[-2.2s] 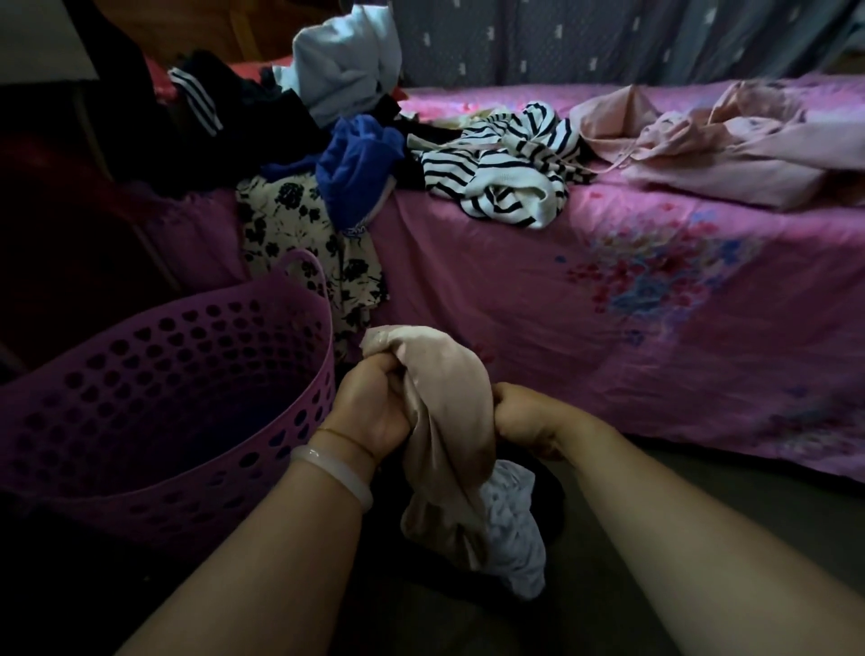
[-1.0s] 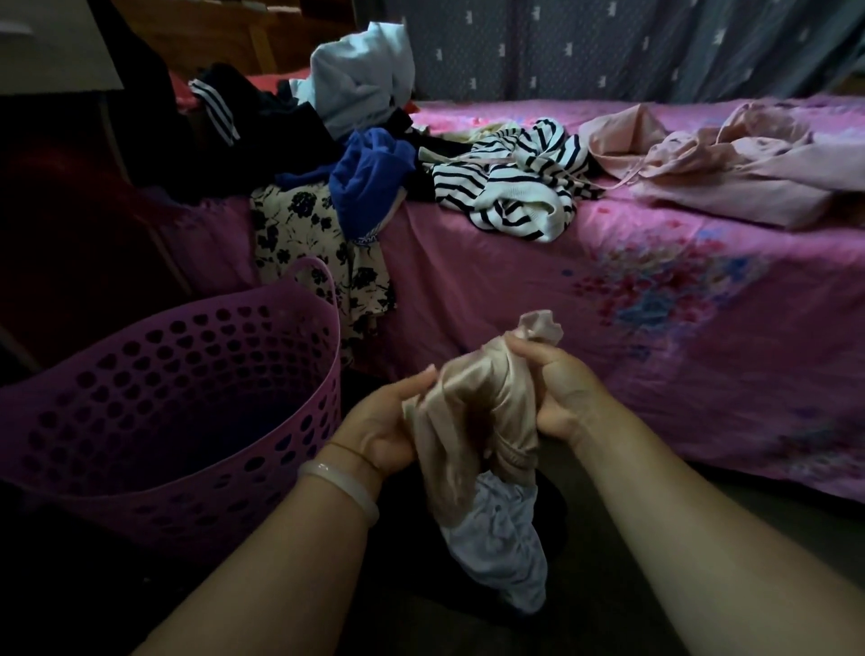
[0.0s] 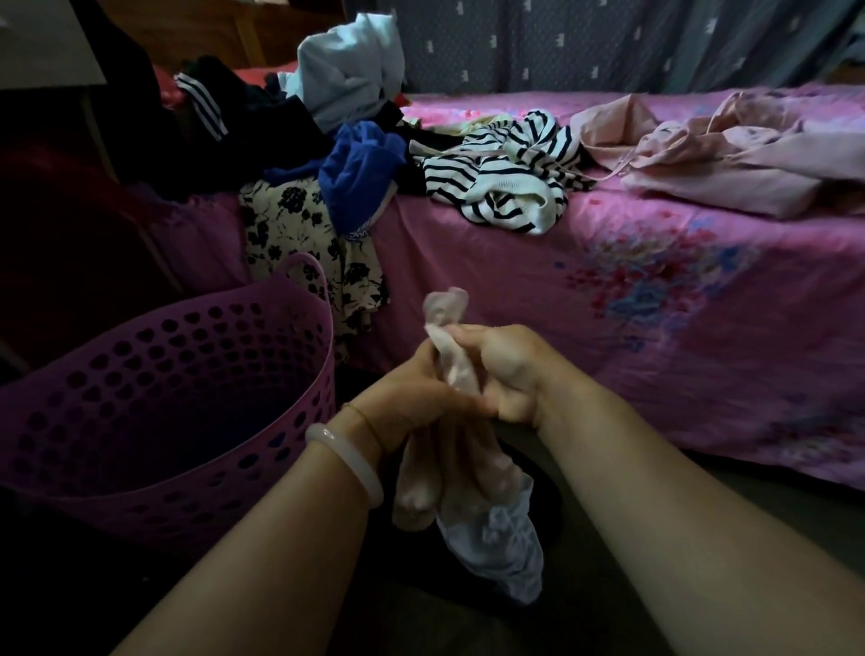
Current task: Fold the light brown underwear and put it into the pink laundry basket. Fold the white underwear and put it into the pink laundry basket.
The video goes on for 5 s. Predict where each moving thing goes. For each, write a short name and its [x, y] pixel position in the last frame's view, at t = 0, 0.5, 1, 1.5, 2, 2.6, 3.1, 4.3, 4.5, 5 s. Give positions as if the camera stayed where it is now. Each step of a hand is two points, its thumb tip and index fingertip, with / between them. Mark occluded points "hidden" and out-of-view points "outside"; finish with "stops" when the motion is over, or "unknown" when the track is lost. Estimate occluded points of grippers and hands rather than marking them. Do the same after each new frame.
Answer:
light brown underwear: [453, 433] [427, 407] [442, 382] [460, 429] [461, 431] [467, 440] [467, 427] [364, 332] [274, 277] [250, 362]
left hand: [493, 405]/[474, 346] [394, 372]/[397, 358] [415, 351]/[455, 351] [395, 402]/[409, 386] [390, 385]/[405, 386] [398, 377]/[396, 382] [451, 430]/[450, 405] [344, 313]/[344, 302] [214, 281]/[218, 267] [253, 346]/[235, 323]
right hand: [447, 330]/[432, 342] [477, 367]/[475, 408] [508, 321]/[445, 343] [489, 333]/[469, 323] [492, 337]/[473, 316] [474, 386]/[472, 348] [496, 370]/[465, 381] [381, 334]/[374, 310] [357, 347]/[356, 311] [456, 391]/[451, 381]

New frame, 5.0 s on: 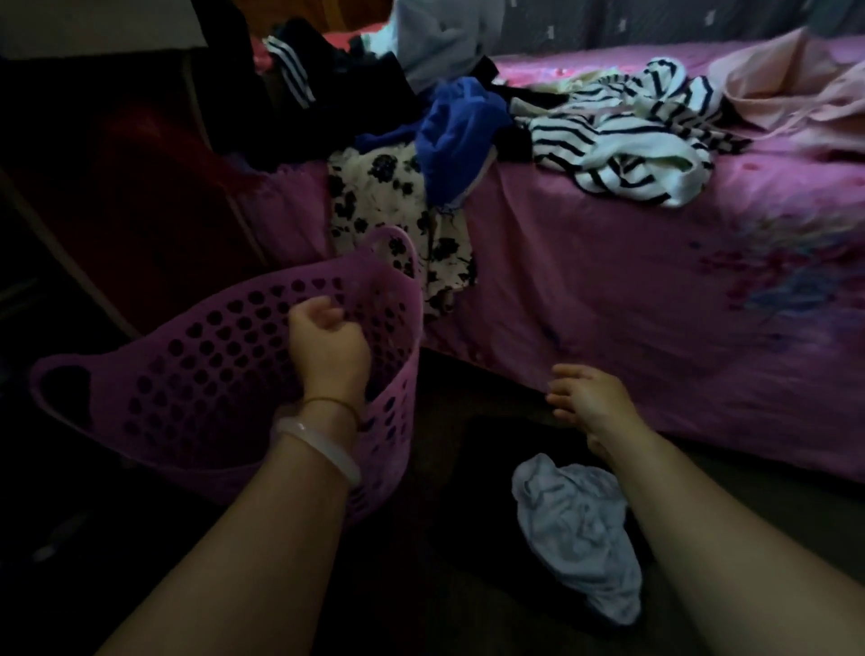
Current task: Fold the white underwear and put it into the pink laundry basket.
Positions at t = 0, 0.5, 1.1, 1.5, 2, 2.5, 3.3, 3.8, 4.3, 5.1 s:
light brown underwear: [338, 341] [316, 415] stops
white underwear: [578, 530] [588, 528] [560, 410] [543, 418] [587, 398] [486, 477] [557, 459] [556, 455] [537, 417] [545, 435]
left hand: [348, 326]/[330, 300] [561, 490]/[535, 453] [521, 356]/[537, 348] [481, 395]/[462, 380] [587, 407]/[582, 340] [538, 366]/[536, 384] [503, 416]/[513, 418] [507, 459]/[533, 409] [477, 389]/[475, 423] [514, 443]/[521, 411]
right hand: [558, 387]/[551, 375] [577, 481]/[584, 489] [586, 422]/[574, 400] [601, 312]/[589, 313] [562, 268]/[549, 278] [529, 392]/[503, 365] [617, 285]/[607, 298] [612, 350]/[619, 340] [607, 369]/[640, 385] [584, 397]/[556, 389]

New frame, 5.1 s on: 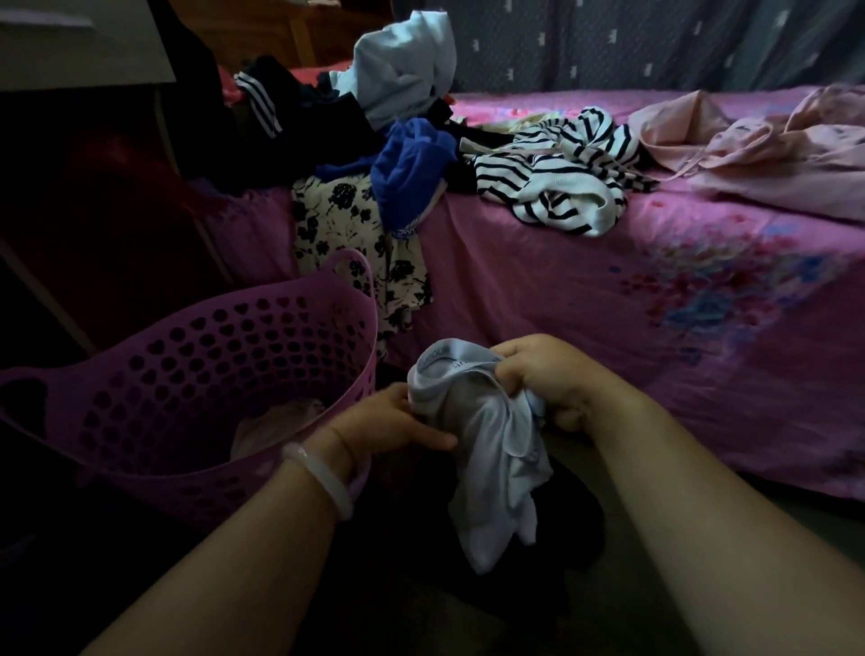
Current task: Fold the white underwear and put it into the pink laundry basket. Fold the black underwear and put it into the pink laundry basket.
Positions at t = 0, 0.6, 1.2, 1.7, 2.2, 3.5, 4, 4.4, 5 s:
white underwear: [487, 440] [447, 414] [288, 321] [307, 469] stops
black underwear: [520, 555] [520, 555] hidden hidden [491, 512] [483, 410] [539, 468] [508, 466] [483, 495]
left hand: [449, 443]/[458, 415] [401, 362]/[402, 369] [199, 292]/[196, 299] [251, 364]/[236, 342] [460, 451]/[460, 433] [413, 292]/[456, 292] [514, 439]/[518, 330] [487, 352]/[494, 354] [510, 382]/[501, 376]
right hand: [507, 399]/[484, 393] [470, 392]/[460, 333] [306, 282]/[317, 298] [346, 328]/[343, 310] [534, 496]/[537, 496] [488, 447]/[479, 422] [531, 332]/[508, 354] [536, 359]/[536, 356] [502, 347]/[513, 360]

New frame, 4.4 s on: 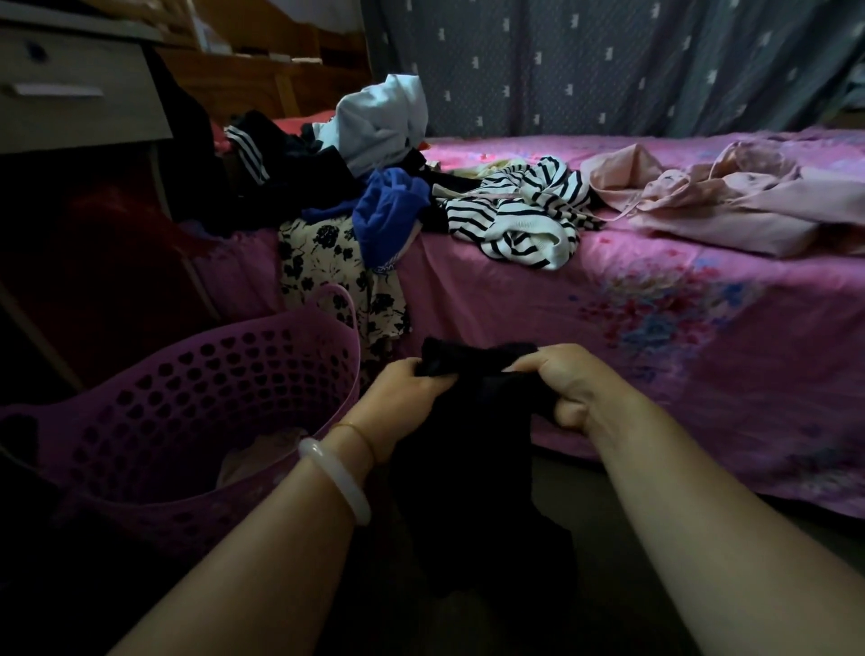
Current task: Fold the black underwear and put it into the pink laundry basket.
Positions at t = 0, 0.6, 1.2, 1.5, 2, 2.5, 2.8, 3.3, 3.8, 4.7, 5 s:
black underwear: [473, 467] [454, 491] [453, 472] [460, 471] [453, 421] [451, 447] [451, 450] [462, 422] [437, 357] [454, 374] [440, 394]
left hand: [459, 374]/[465, 376] [478, 399]/[473, 395] [422, 368]/[425, 379] [406, 379]/[409, 380] [418, 389]/[422, 337] [423, 350]/[433, 353] [427, 375]/[433, 369] [448, 455]/[427, 370] [425, 378]/[419, 364] [368, 357]/[393, 339] [400, 375]/[426, 389]
right hand: [503, 379]/[502, 376] [472, 369]/[481, 380] [513, 312]/[530, 335] [536, 319]/[531, 324] [468, 334]/[463, 321] [456, 374]/[440, 375] [460, 365]/[491, 374] [470, 356]/[475, 357] [440, 291]/[415, 300] [488, 351]/[470, 355] [460, 354]/[443, 355]

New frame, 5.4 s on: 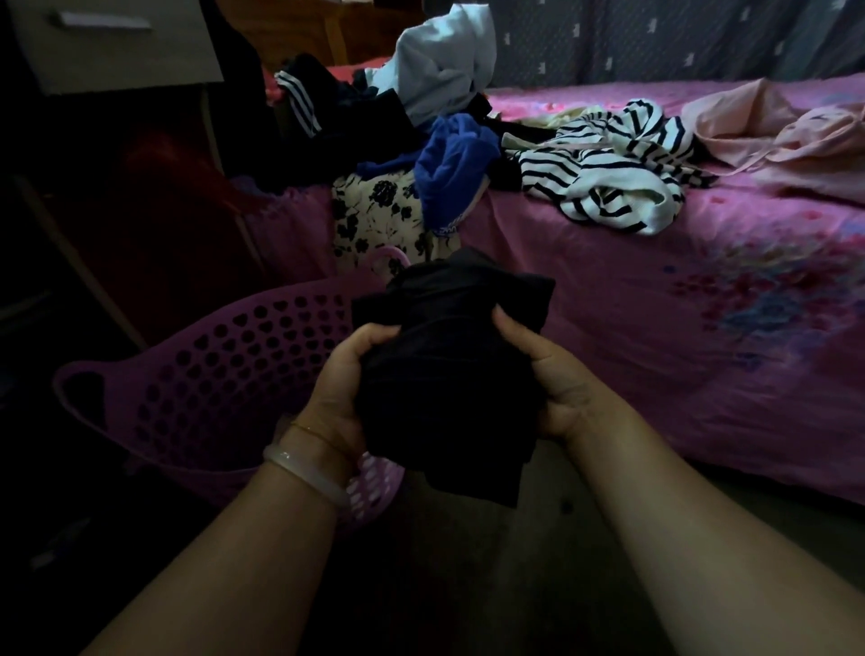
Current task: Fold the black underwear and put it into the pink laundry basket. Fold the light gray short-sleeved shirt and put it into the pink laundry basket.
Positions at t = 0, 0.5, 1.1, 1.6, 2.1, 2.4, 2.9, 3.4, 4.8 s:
black underwear: [450, 372] [331, 285] [358, 427] [358, 427] hidden hidden hidden hidden hidden
light gray short-sleeved shirt: [438, 62] [438, 62] [438, 62] [438, 62] [438, 62] [438, 62] [427, 60] outside hidden
left hand: [406, 333]/[442, 332] [252, 252]/[256, 257] [279, 302]/[287, 292] [259, 49]/[266, 51] outside outside outside outside unknown
right hand: [483, 319]/[452, 337] [338, 237]/[363, 237] [369, 269]/[373, 255] [324, 47]/[322, 52] outside outside outside outside unknown

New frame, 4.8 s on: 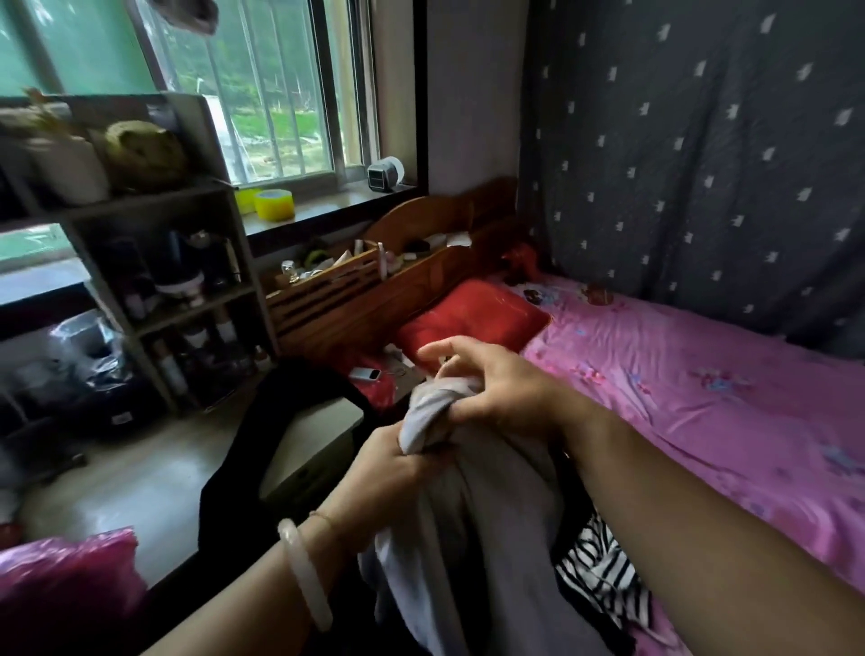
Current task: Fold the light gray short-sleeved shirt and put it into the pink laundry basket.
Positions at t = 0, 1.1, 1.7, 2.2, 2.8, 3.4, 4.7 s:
light gray short-sleeved shirt: [473, 514] [486, 501] [494, 523] [472, 559] [510, 569] [529, 547] [483, 559]
left hand: [451, 449]/[460, 435] [484, 543]/[471, 518] [446, 481]/[423, 481] [470, 503]/[441, 454] [407, 520]/[415, 513] [506, 548]/[499, 523] [489, 475]/[483, 491]
right hand: [433, 416]/[418, 356] [498, 408]/[491, 434] [567, 446]/[573, 437] [520, 451]/[517, 456] [534, 485]/[516, 470] [551, 421]/[527, 412] [469, 413]/[474, 367]

